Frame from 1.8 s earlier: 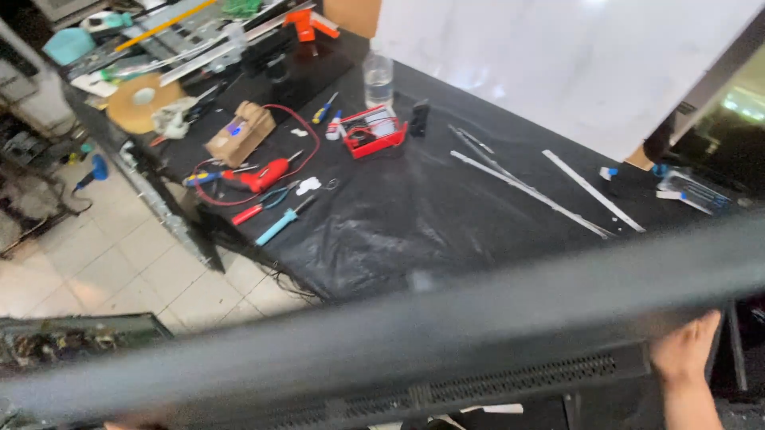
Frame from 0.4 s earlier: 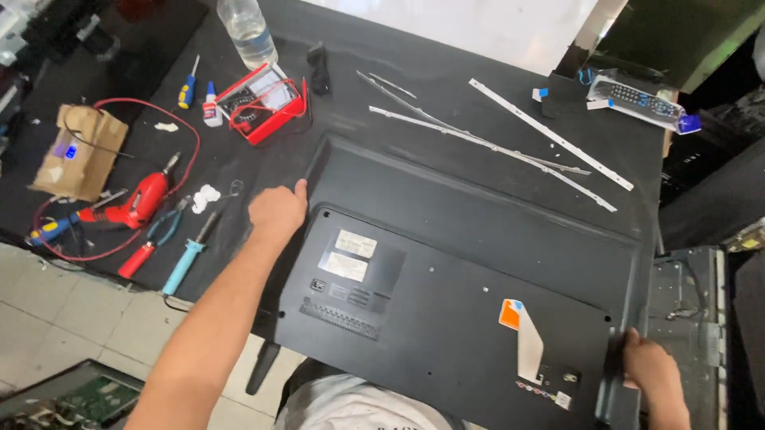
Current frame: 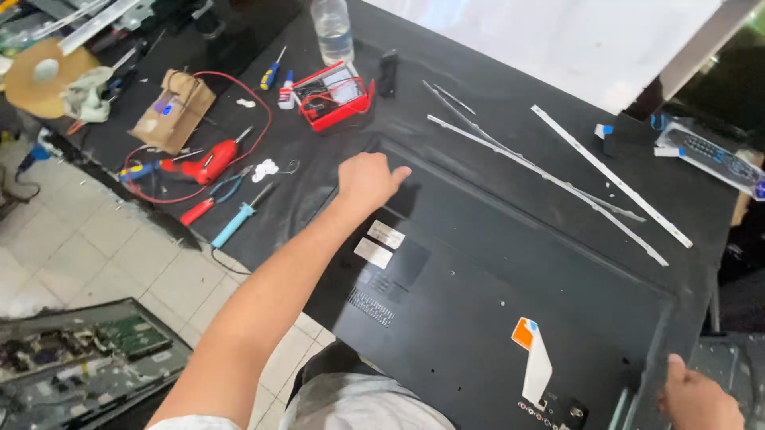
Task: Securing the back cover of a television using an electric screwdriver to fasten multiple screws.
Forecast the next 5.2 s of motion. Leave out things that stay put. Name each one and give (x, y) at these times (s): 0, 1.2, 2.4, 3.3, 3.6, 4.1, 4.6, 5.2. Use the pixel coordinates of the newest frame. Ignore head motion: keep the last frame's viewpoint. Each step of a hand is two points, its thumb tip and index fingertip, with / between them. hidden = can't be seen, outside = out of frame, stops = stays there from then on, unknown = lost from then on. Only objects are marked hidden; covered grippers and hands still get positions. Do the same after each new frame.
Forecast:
black flat-screen television: (484, 305) (459, 284) stops
red electric screwdriver: (210, 164) (219, 165) (213, 265) (242, 264) (227, 262) (227, 249) (242, 252) (257, 252)
left hand: (406, 168)/(379, 180) (210, 182)/(205, 163) (227, 272)/(216, 266) (204, 269)/(237, 258) (245, 281)/(268, 259) (251, 260)/(261, 258) (266, 270)/(257, 249) (266, 266)/(254, 247)

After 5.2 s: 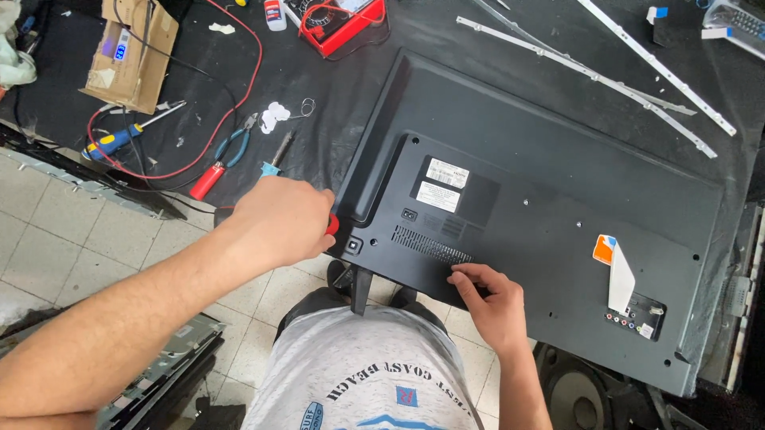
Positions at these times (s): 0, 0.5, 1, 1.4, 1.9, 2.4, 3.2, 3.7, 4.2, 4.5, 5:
red electric screwdriver: (313, 223) (313, 223) (311, 225) (309, 226) (311, 226) (310, 224) (309, 224) (336, 230) (353, 228) (329, 213) (340, 248)
left hand: (332, 238)/(308, 218) (326, 237)/(310, 216) (319, 240)/(304, 223) (314, 240)/(302, 223) (315, 238)/(303, 223) (314, 238)/(301, 222) (313, 237)/(299, 219) (342, 251)/(319, 227) (361, 250)/(336, 225) (327, 235)/(313, 204) (334, 272)/(328, 246)
right hand: (458, 277)/(454, 271) (454, 276)/(452, 271) (455, 274)/(452, 270) (454, 273)/(451, 268) (454, 274)/(452, 269) (454, 273)/(451, 268) (455, 272)/(452, 268) (380, 237)/(380, 208) (393, 236)/(395, 204) (404, 231)/(404, 211) (400, 241)/(401, 221)

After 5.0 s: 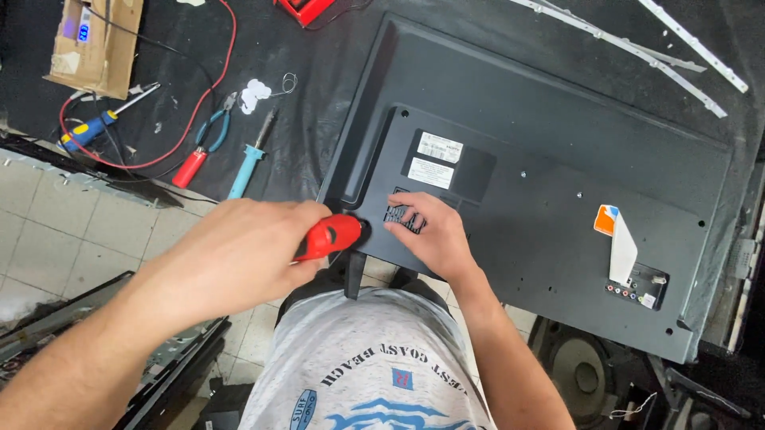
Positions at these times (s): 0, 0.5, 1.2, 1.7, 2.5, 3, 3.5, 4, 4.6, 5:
red electric screwdriver: (323, 236) (360, 230) (364, 233) (362, 230) (361, 232) (362, 230) (361, 229) (344, 232) (357, 157) (393, 95)
left hand: (317, 261)/(310, 234) (354, 246)/(347, 229) (352, 251)/(356, 227) (347, 247)/(356, 218) (345, 249)/(351, 221) (344, 247)/(352, 218) (342, 246)/(351, 219) (323, 250)/(328, 226) (336, 173)/(345, 155) (374, 113)/(380, 91)
right hand: (390, 224)/(389, 203) (394, 220)/(390, 203) (392, 221)/(389, 206) (396, 219)/(392, 206) (461, 200)/(433, 227) (461, 198)/(431, 225) (460, 198)/(431, 224) (414, 210)/(412, 211) (408, 191)/(405, 189) (414, 191)/(410, 186)

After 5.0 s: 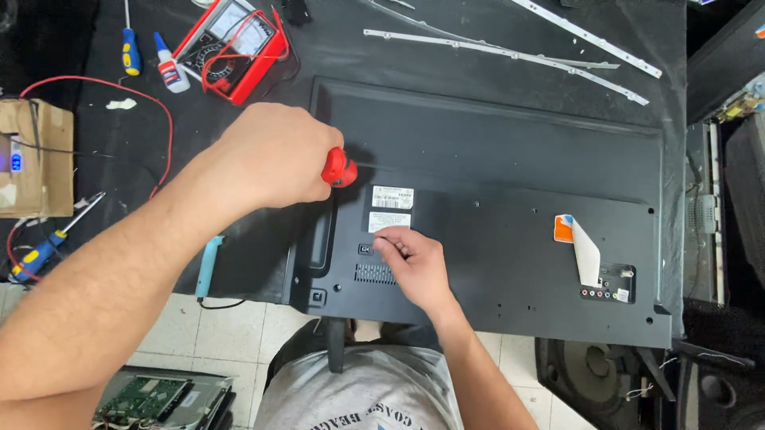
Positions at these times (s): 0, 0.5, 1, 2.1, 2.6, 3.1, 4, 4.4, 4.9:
red electric screwdriver: (333, 167) (352, 151) (359, 153) (358, 157) (359, 156) (346, 154) (503, 215) (680, 207) (692, 204)
left hand: (319, 189)/(321, 166) (339, 169)/(331, 160) (345, 175)/(337, 164) (341, 172)/(331, 168) (339, 170)/(329, 167) (327, 174)/(318, 167) (476, 223)/(481, 219) (655, 218)/(657, 208) (672, 205)/(674, 200)
right hand: (379, 242)/(375, 237) (376, 249)/(372, 247) (379, 248)/(375, 247) (382, 248)/(377, 247) (383, 248)/(378, 247) (382, 246)/(377, 244) (536, 251)/(527, 238) (721, 299)/(711, 278) (684, 270)/(680, 264)

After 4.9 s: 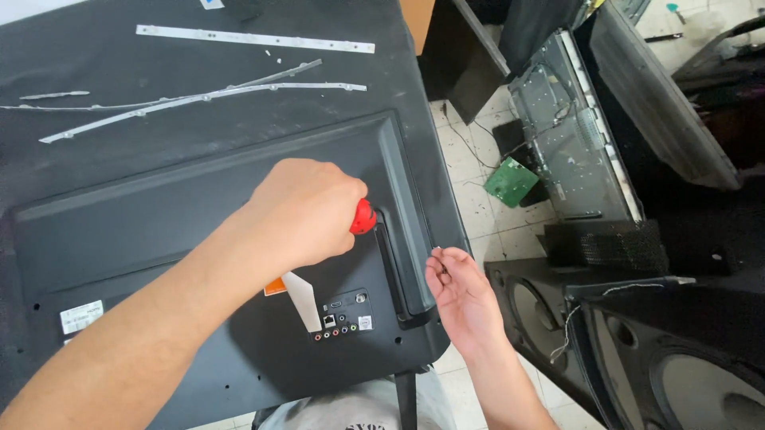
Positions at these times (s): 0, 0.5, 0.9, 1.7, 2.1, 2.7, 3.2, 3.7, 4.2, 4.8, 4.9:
red electric screwdriver: (360, 216) (360, 216) (322, 203) (323, 212) (324, 214) (323, 215) (324, 215) (356, 216) (361, 237) (386, 370) (389, 370)
left hand: (329, 229)/(337, 220) (335, 225)/(347, 225) (335, 224)/(352, 233) (344, 226)/(355, 227) (345, 224)/(355, 228) (341, 227)/(354, 228) (340, 229)/(355, 227) (332, 226)/(345, 224) (322, 262)/(337, 235) (334, 373)/(358, 376) (336, 373)/(360, 380)
right hand: (449, 259)/(445, 252) (438, 256)/(431, 255) (438, 258)/(430, 256) (431, 259)/(424, 258) (433, 263)/(426, 262) (437, 266)/(429, 265) (438, 267)/(430, 265) (446, 268)/(437, 265) (431, 242)/(402, 243) (481, 263)/(473, 286) (487, 270)/(480, 295)

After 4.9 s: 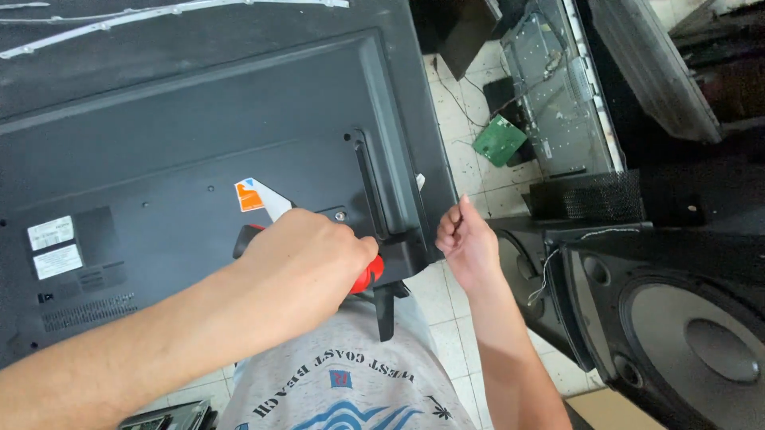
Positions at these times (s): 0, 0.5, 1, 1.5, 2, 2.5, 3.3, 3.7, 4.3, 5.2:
red electric screwdriver: (359, 269) (339, 256) (303, 228) (295, 240) (319, 268) (328, 272) (330, 263) (329, 259) (329, 257) (351, 270)
left hand: (305, 271)/(329, 277) (346, 270)/(361, 269) (362, 250)/(348, 279) (365, 250)/(354, 276) (355, 278)/(364, 283) (368, 286)/(373, 290) (352, 273)/(368, 273) (353, 276)/(371, 267) (353, 278)/(369, 270) (338, 295)/(359, 272)
right hand: (463, 196)/(455, 219) (466, 214)/(454, 239) (462, 293)/(444, 318) (474, 261)/(459, 289) (491, 238)/(481, 266) (478, 234)/(471, 261) (482, 231)/(474, 258) (475, 229)/(468, 257) (481, 231)/(472, 259) (472, 235)/(456, 257)

